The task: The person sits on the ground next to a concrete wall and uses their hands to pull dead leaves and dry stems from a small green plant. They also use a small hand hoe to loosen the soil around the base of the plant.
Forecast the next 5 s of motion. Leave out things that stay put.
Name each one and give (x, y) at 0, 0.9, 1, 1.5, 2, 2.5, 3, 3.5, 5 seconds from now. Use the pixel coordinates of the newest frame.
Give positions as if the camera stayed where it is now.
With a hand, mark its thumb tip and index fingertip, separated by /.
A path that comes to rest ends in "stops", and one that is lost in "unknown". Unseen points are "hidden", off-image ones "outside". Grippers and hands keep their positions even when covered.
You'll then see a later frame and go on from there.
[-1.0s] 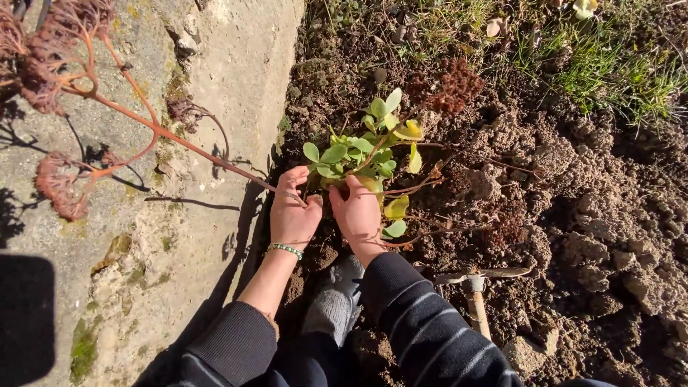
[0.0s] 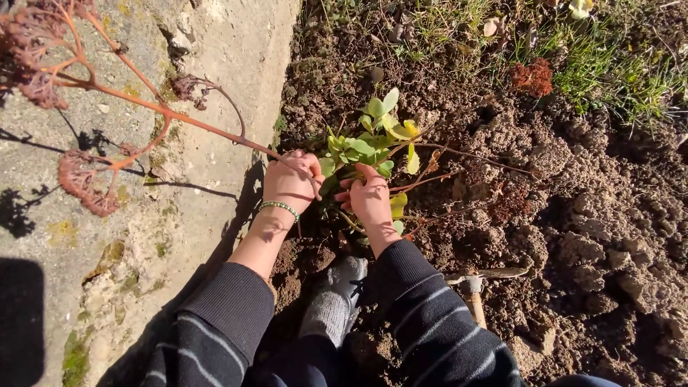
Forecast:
small hand hoe with wooden handle: (477, 303) (477, 303) (477, 303) (477, 303) (477, 303) (477, 303) (477, 303) (477, 303) (581, 265)
bunch of thin dry stems with brown flower heads: (441, 177) (448, 172) (449, 166) (440, 177) (449, 180) (453, 198) (440, 177) (440, 177) (412, 243)
left hand: (323, 176)/(318, 176) (302, 195)/(310, 189) (297, 195)/(307, 191) (295, 184)/(302, 186) (314, 180)/(309, 186) (312, 180)/(311, 174) (309, 202)/(305, 200) (411, 254)/(368, 176) (390, 208)/(382, 221)
right hand: (357, 179)/(355, 165) (339, 176)/(345, 186) (341, 175)/(342, 182) (351, 197)/(348, 179) (344, 196)/(352, 190) (349, 199)/(360, 189) (347, 251)/(341, 247) unknown

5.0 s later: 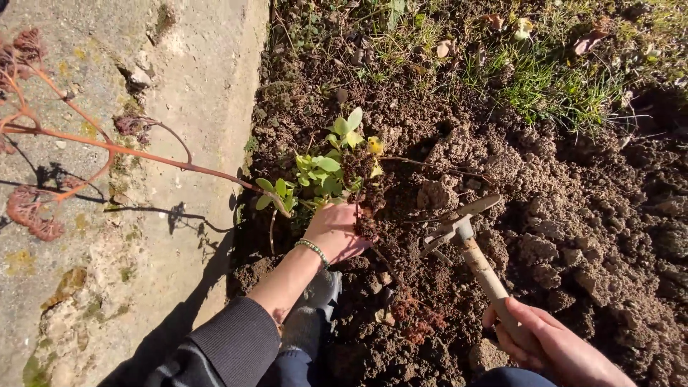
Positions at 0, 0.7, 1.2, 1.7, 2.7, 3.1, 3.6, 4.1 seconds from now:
small hand hoe with wooden handle: (477, 261) (327, 193) (337, 200) (319, 193) (320, 200) (370, 236) (395, 214) (419, 249)
bunch of thin dry stems with brown flower heads: (378, 253) (260, 270) (261, 274) (259, 276) (252, 276) (254, 276) (263, 275) (252, 264)
left hand: (363, 222)/(356, 234) (333, 241)/(330, 247) (331, 242)/(331, 248) (332, 240)/(332, 247) (331, 239)/(330, 246) (331, 240)/(331, 246) (333, 242)/(334, 243) (323, 227)/(329, 226)
right hand: (507, 296)/(487, 326) (373, 228)/(375, 222) (383, 233)/(387, 225) (358, 224)/(362, 207) (368, 231)/(371, 214) (421, 265)/(422, 250) (436, 255)/(436, 241) (457, 283)/(451, 279)

